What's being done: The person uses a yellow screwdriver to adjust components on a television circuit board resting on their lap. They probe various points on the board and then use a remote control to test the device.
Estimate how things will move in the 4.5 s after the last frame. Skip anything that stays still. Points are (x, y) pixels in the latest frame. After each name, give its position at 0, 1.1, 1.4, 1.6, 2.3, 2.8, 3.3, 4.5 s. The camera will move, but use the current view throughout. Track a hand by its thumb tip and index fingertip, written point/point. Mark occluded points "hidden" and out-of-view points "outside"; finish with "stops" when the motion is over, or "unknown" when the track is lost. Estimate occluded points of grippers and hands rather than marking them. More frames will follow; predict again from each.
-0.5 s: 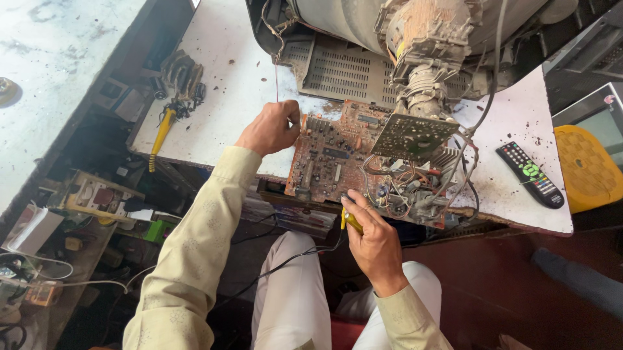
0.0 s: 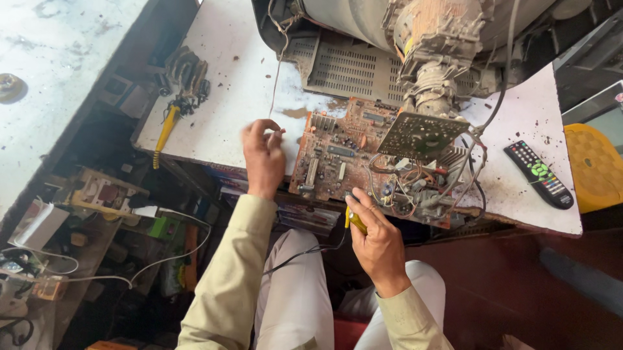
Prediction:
yellow screwdriver: (357, 223) (357, 222) (357, 222) (357, 222) (356, 222) (413, 264) (506, 218) (499, 174)
black remote control: (538, 174) (538, 174) (538, 174) (538, 174) (538, 174) (538, 174) (538, 174) (364, 277)
thin wire with connector: (278, 74) (292, 71) stops
left hand: (277, 134)/(279, 127) (305, 124)/(303, 121) (305, 127)/(303, 125) (304, 127)/(302, 125) (305, 126)/(301, 126) (291, 126)/(289, 120) (299, 137)/(297, 138) (304, 141)/(302, 143)
right hand: (353, 218)/(350, 197) (353, 218)/(349, 196) (352, 217)/(349, 196) (352, 217)/(349, 196) (352, 217)/(348, 194) (399, 252)/(405, 248) (489, 223)/(499, 208) (370, 251)/(353, 249)

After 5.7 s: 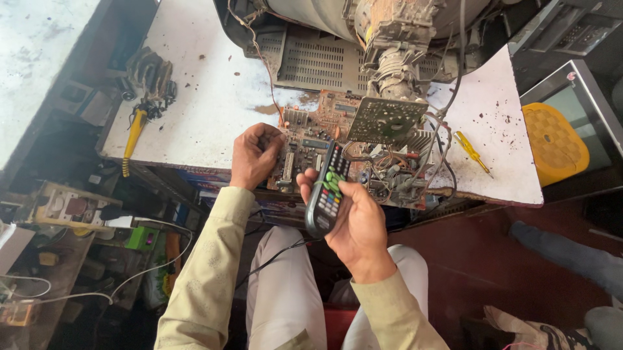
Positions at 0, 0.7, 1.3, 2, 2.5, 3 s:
black remote control: (327, 189) (328, 166) (330, 165) (329, 166) (329, 166) (325, 174)
right hand: (344, 181)/(318, 172) (344, 159)/(320, 149) (348, 160)/(324, 149) (346, 162)/(322, 150) (345, 161)/(323, 148) (347, 164)/(318, 158)

